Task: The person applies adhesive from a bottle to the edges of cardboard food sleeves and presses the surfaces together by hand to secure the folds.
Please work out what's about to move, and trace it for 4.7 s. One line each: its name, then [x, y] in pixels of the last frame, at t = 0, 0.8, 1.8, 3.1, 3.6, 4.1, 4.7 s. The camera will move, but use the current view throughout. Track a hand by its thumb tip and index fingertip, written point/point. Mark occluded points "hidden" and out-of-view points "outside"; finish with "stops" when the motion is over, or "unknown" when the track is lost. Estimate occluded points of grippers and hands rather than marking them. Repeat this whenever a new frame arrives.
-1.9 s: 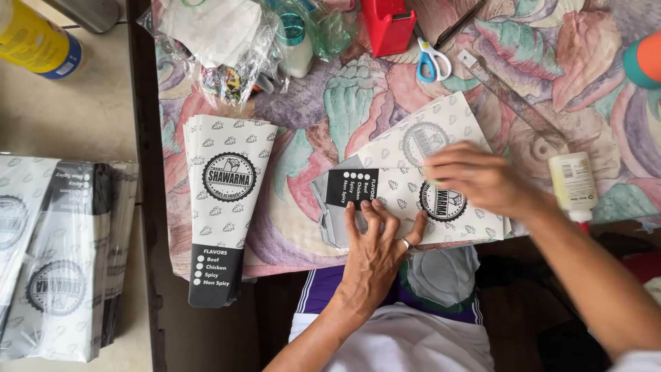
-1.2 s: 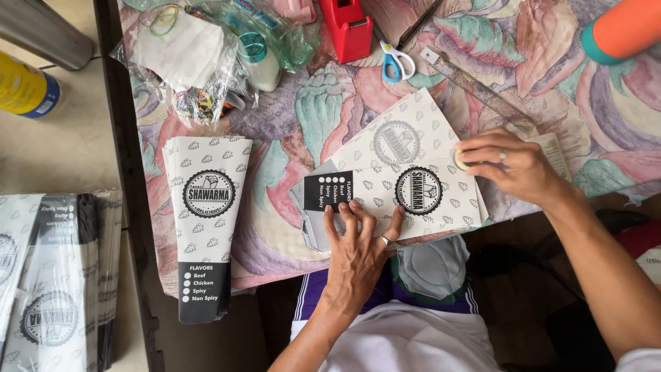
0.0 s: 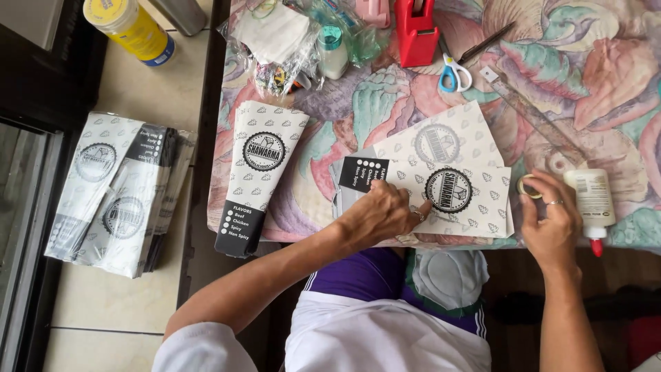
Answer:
folded shawarma paper sleeve: [429, 193] [258, 171] stops
printed shawarma paper sleeve: [419, 151] [419, 151] [419, 151] [429, 170] stops
left hand: [390, 199]/[436, 200] [265, 203]/[234, 194] [268, 205]/[240, 193] [376, 221]/[380, 216] [388, 219]/[383, 215] stops
right hand: [526, 190]/[526, 181] [529, 192]/[531, 182] [447, 225]/[446, 220] [446, 219]/[448, 221] stops

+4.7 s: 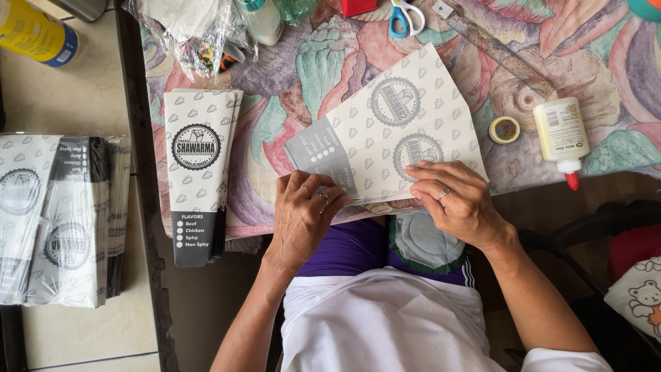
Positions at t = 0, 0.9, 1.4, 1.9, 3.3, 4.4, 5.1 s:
left hand: [350, 196]/[342, 195] [351, 199]/[343, 195] [346, 200]/[344, 196] [349, 198]/[343, 194] [320, 202]/[319, 201] [320, 190]/[313, 198] [320, 190]/[296, 188]
right hand: [410, 187]/[414, 190] [407, 183]/[413, 185] [407, 182]/[412, 184] [406, 182]/[412, 184] [362, 193]/[361, 194] [363, 187]/[366, 190] [366, 186]/[368, 190]

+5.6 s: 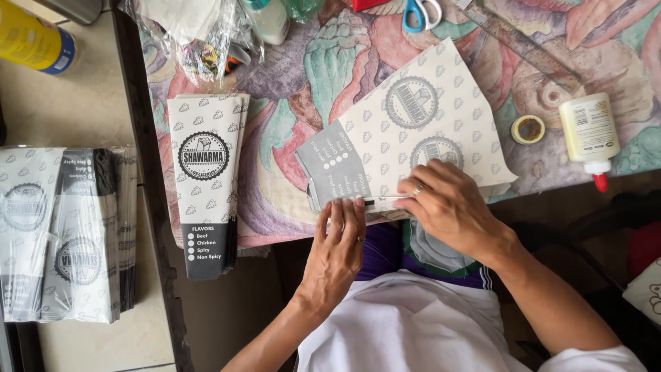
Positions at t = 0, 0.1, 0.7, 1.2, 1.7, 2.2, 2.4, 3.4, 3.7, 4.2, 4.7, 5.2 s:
small yellowish tape roll: [528, 129] [528, 129] [528, 129] [528, 129] [528, 129] [528, 129] [528, 129] [437, 193] [479, 189] [472, 188] [393, 198] [365, 200]
left hand: [351, 231]/[360, 201] [351, 235]/[362, 204] [347, 228]/[394, 200] [354, 216]/[419, 198] [354, 211]/[425, 196] [350, 214]/[424, 197] [349, 213]/[424, 197] [356, 218]/[420, 196] [355, 216]/[422, 195] [350, 218]/[420, 194] [376, 221]/[370, 199] [387, 225]/[379, 197]
right hand: [392, 199]/[404, 194] [408, 196]/[418, 196] [410, 191]/[424, 191] [443, 190]/[451, 191] [438, 192]/[447, 188] [458, 186]/[476, 186] [457, 186]/[480, 185] [433, 210]/[437, 197] [470, 206]/[479, 192] [466, 204]/[474, 192] [382, 212]/[381, 188] [368, 207]/[371, 174]

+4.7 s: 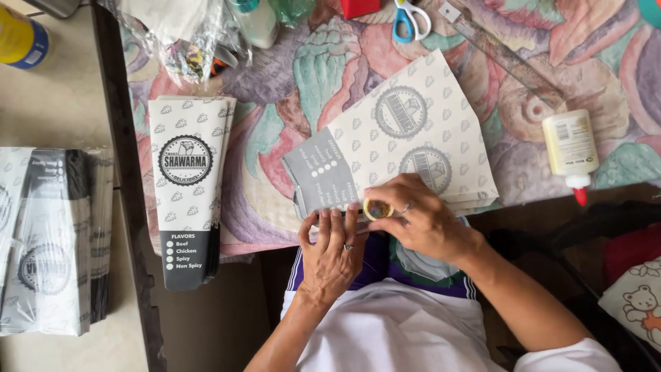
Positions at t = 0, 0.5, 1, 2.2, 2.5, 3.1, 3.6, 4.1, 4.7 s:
printed shawarma paper sleeve: [390, 149] [387, 150] [384, 153] [385, 154] [388, 156] [386, 157] [441, 61] [379, 137] [375, 157]
small yellowish tape roll: [378, 207] [350, 208] hidden [265, 202] stops
left hand: [360, 229]/[355, 207] [372, 234]/[364, 206] [349, 225]/[355, 215] [312, 218]/[309, 230] [312, 223]/[311, 231] [364, 233]/[355, 220] [366, 229]/[352, 219] [369, 227]/[350, 194] [371, 221]/[350, 193]
right hand: [367, 221]/[366, 197] [352, 216]/[356, 183] [393, 212]/[392, 210] [390, 219]/[389, 205] [392, 213]/[392, 203] [393, 201]/[394, 203] [432, 142]/[443, 170] [374, 148]/[374, 155] [383, 141]/[379, 145]

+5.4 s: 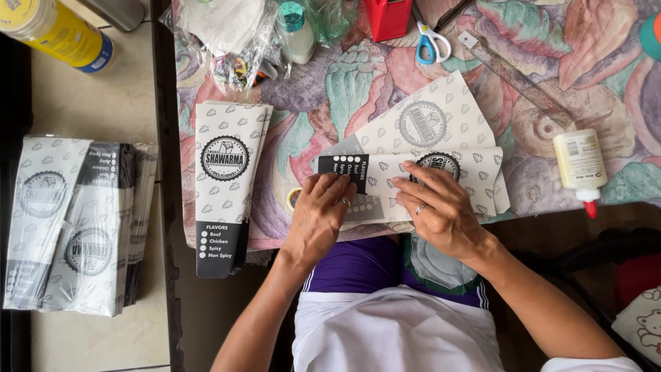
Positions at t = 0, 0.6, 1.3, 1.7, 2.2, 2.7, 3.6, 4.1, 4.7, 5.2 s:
left hand: [348, 189]/[351, 190] [347, 185]/[345, 196] [355, 189]/[355, 194] [358, 191]/[364, 197] [365, 184]/[367, 194] [370, 196]/[371, 199] [364, 193]/[375, 198] [370, 206]/[379, 201] [402, 222]/[410, 191] [409, 230]/[409, 208]
right hand: [396, 196]/[399, 197] [458, 203]/[453, 203] [459, 200]/[455, 201] [466, 201]/[461, 201] [478, 199]/[474, 202] [473, 201]/[480, 210] [474, 196]/[481, 213] [473, 208]/[473, 204] [453, 205]/[474, 206] [297, 214]/[305, 215]

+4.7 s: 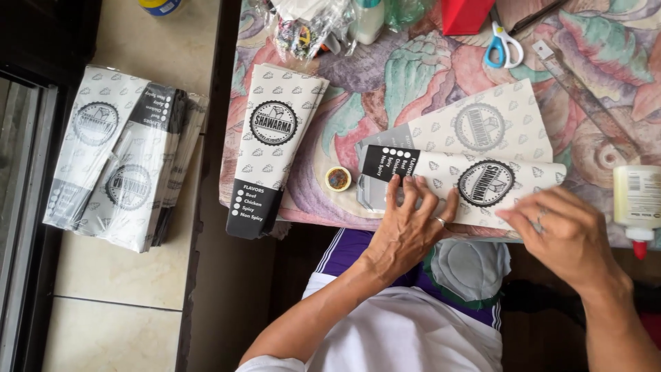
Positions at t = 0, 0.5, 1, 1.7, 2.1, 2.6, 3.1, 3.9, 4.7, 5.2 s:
printed shawarma paper sleeve: [465, 182] [466, 187] [467, 179] [462, 180] [452, 180] [455, 183] [463, 181] [284, 121] [269, 135] [272, 133]
small yellowish tape roll: [338, 179] [339, 180] [392, 151] [491, 155] [514, 159] [543, 164] [572, 169] [565, 183] [589, 172] [589, 172]
left hand: [438, 221]/[456, 190] [442, 231]/[446, 210] [440, 231]/[452, 202] [422, 223]/[457, 195] [438, 234]/[454, 196] [437, 233]/[454, 197] [424, 202]/[458, 185] [237, 141]/[247, 137] [290, 187]/[253, 155] [299, 181]/[260, 143]
right hand: [498, 213]/[520, 219] [337, 191]/[344, 194] [396, 159]/[387, 153] [499, 174]/[491, 161] [435, 160]/[427, 155] [397, 161]/[393, 156] [574, 177]/[569, 165] [560, 187]/[561, 172] [475, 220]/[480, 210] [479, 221]/[478, 211]

